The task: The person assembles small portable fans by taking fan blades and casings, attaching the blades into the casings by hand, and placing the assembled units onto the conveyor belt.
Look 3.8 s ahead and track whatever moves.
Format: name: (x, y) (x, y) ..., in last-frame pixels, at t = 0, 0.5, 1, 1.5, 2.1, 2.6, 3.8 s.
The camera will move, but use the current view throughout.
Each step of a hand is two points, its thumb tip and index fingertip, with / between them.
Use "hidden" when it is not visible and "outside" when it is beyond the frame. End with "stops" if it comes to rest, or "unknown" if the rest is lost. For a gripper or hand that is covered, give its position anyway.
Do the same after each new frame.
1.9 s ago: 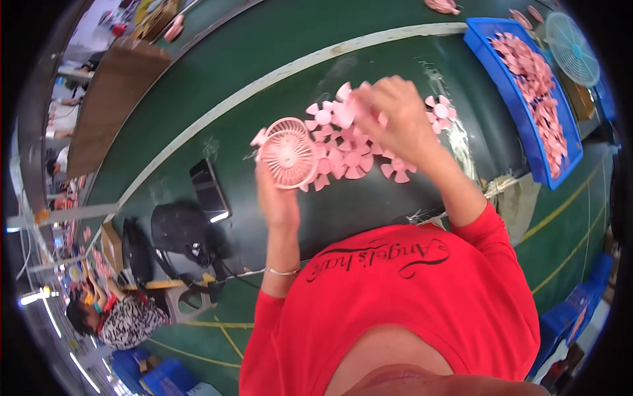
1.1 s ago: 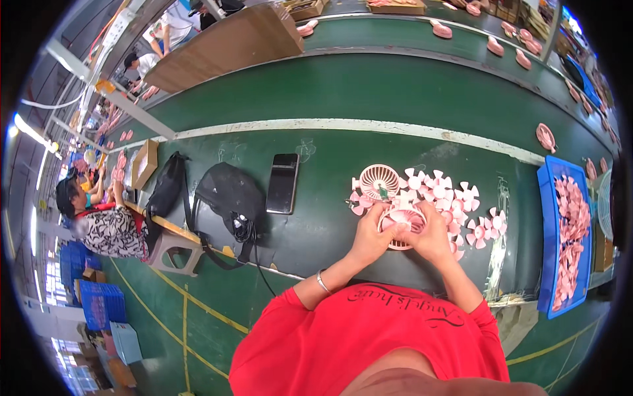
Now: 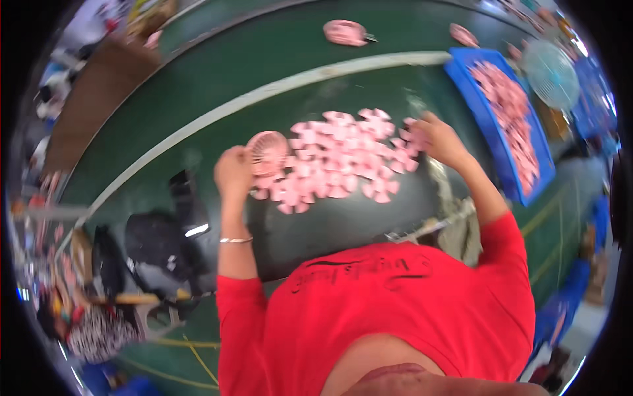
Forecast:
pink round fan casing: (267, 153) (251, 156) (332, 167) (344, 159) (364, 66) (355, 24) (355, 24)
pink fan blade: (414, 135) (424, 131) (332, 166) (344, 159) (365, 64) (355, 24) (355, 24)
left hand: (247, 151)/(244, 153) (240, 176)/(242, 161) (295, 179)/(298, 168) (312, 190)/(298, 175) (262, 160)/(232, 145) (239, 174)/(237, 171) (322, 213)/(311, 179)
right hand: (424, 142)/(411, 125) (428, 136)/(420, 123) (318, 187)/(307, 172) (315, 193)/(310, 162) (349, 88)/(349, 74) (418, 107)/(417, 106) (356, 184)/(345, 166)

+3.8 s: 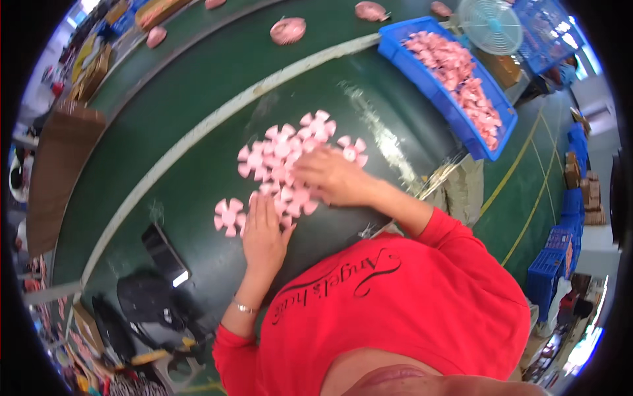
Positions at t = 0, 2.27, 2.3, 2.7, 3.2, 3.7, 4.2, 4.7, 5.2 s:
pink fan blade: hidden (362, 153) (362, 153) (362, 153) (363, 152) (338, 156) hidden hidden hidden
left hand: (291, 226)/(269, 197) (289, 214)/(286, 190) (287, 214)/(283, 191) (222, 204)/(216, 189) (350, 223)/(353, 202) (296, 198)/(293, 187) (246, 277)/(241, 273) (182, 344)/(181, 348) (192, 359)/(189, 351)
right hand: (314, 189)/(297, 175) (330, 126)/(326, 123) (333, 126)/(330, 119) (316, 208)/(312, 204) (366, 155)/(366, 148) (356, 145)/(351, 146) (287, 169)/(286, 157) (295, 234)/(278, 228) (312, 237)/(276, 248)

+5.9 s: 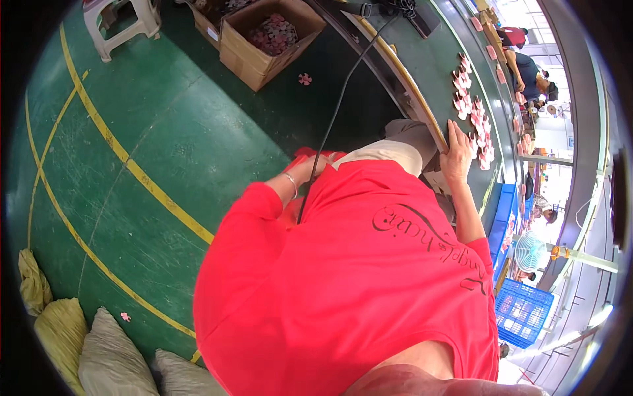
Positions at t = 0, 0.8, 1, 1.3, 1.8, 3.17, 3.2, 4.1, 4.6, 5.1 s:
pink fan blade: (468, 79) (468, 79) (468, 79) (468, 79) (468, 79) (468, 79) (468, 79) (460, 77) (470, 97) (473, 93)
left hand: (325, 162)/(326, 166) (344, 163)/(341, 168) (331, 166)/(327, 169) (320, 171)/(314, 173) (268, 164)/(263, 163) (463, 148)/(470, 146) (463, 142)/(471, 140) (462, 79)/(463, 66) (473, 97)/(471, 93) (452, 163)/(467, 144)
right hand: (450, 149)/(451, 120) (453, 150)/(452, 120) (451, 150)/(451, 120) (447, 149)/(448, 120) (433, 152)/(437, 134) (478, 153)/(483, 155) (477, 153)/(482, 154) (477, 150)/(482, 152) (478, 148)/(482, 150) (485, 145)/(488, 144)

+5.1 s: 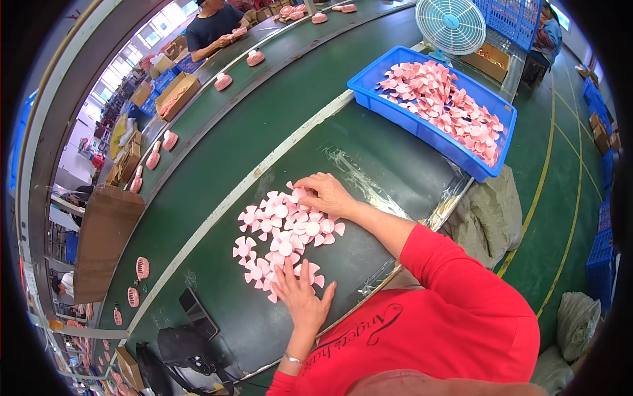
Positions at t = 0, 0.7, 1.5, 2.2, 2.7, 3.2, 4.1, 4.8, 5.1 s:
pink round fan casing: (142, 268) (142, 268) (142, 268) (142, 268) (142, 268) (142, 268) (187, 201) (200, 209) (232, 261)
pink fan blade: (299, 192) (305, 179) (316, 153) (310, 161) (308, 162) (306, 164) (303, 171) (304, 167) (262, 221)
left hand: (332, 284)/(306, 262) (221, 259)/(221, 254) (225, 257)/(226, 253) (225, 257)/(229, 254) (226, 257)/(229, 254) (228, 257)/(231, 254) (190, 206)/(197, 220) (203, 223)/(201, 216) (229, 258)/(233, 247)
right hand: (302, 201)/(300, 186) (305, 185)/(307, 172) (310, 152)/(315, 150) (306, 163)/(311, 157) (304, 166)/(310, 159) (305, 168)/(310, 159) (302, 177)/(307, 164) (303, 173)/(306, 160) (274, 225)/(265, 214)

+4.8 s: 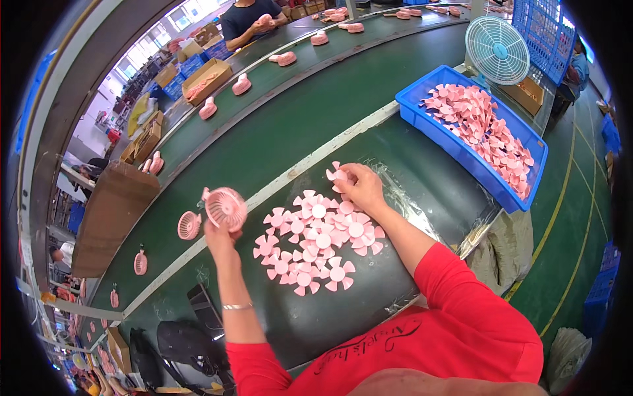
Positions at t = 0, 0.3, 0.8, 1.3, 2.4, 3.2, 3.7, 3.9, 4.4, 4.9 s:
pink round fan casing: (226, 209) (266, 277) (287, 281) (292, 280) (366, 107) stops
pink round fan casing: (189, 226) (189, 226) (189, 226) (189, 226) (189, 226) (189, 226) (240, 210) (238, 289) (266, 291) (288, 275)
pink fan blade: (338, 176) (295, 242) (290, 275) (292, 276) (366, 107) stops
pink fan blade: hidden hidden hidden hidden (338, 208) (340, 211) (321, 197) (294, 232) (289, 260) (300, 261)
left hand: (221, 221)/(219, 214) (248, 263)/(252, 252) (279, 261)/(279, 248) (293, 261)/(281, 252) (254, 262)/(251, 256) (249, 176)/(245, 186) (241, 189)/(249, 188) (263, 228)/(272, 216) (299, 242)/(294, 236) (309, 245)/(300, 238)
right hand: (336, 183)/(341, 170) (305, 235)/(298, 223) (294, 266)/(292, 256) (300, 269)/(296, 241) (339, 206)/(337, 195) (346, 213)/(335, 205) (330, 204)/(325, 187) (316, 226)/(305, 213) (310, 247)/(297, 239) (316, 248)/(303, 220)

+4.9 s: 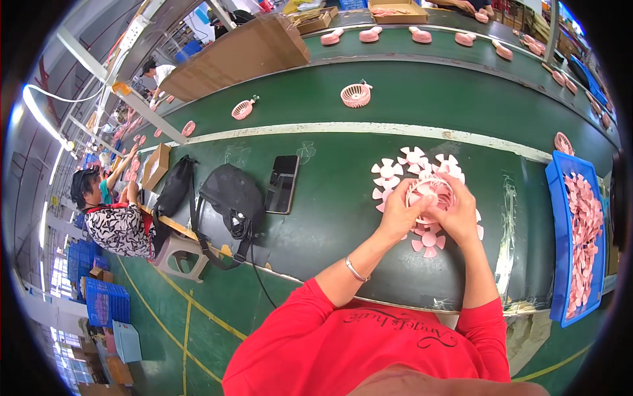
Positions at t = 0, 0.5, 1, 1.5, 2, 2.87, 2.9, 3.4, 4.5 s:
pink round fan casing: (430, 199) (431, 200) (540, 134) stops
pink round fan casing: (355, 95) (355, 95) (355, 95) (399, 95) (389, 96) (420, 188) (420, 189) (431, 196) (497, 115)
pink fan blade: (430, 199) (433, 198) (536, 131) (536, 131) (536, 131) (536, 131) (536, 131) hidden hidden
pink fan blade: hidden hidden (458, 192) (454, 185) (450, 177) (425, 190) (425, 191) (432, 195) (497, 114)
left hand: (429, 197)/(425, 186) (421, 196)/(417, 180) (382, 149)/(376, 140) (389, 96)/(386, 111) (387, 111)/(385, 103) (407, 179)/(412, 174) (410, 180)/(414, 174) (427, 194)/(420, 181) (376, 169)/(371, 160)
right hand: (432, 204)/(442, 174) (419, 202)/(434, 185) (462, 180)/(466, 164) (454, 186)/(448, 169) (449, 187)/(445, 175) (423, 199)/(425, 180) (423, 200)/(424, 180) (427, 202)/(440, 174) (467, 178)/(468, 160)

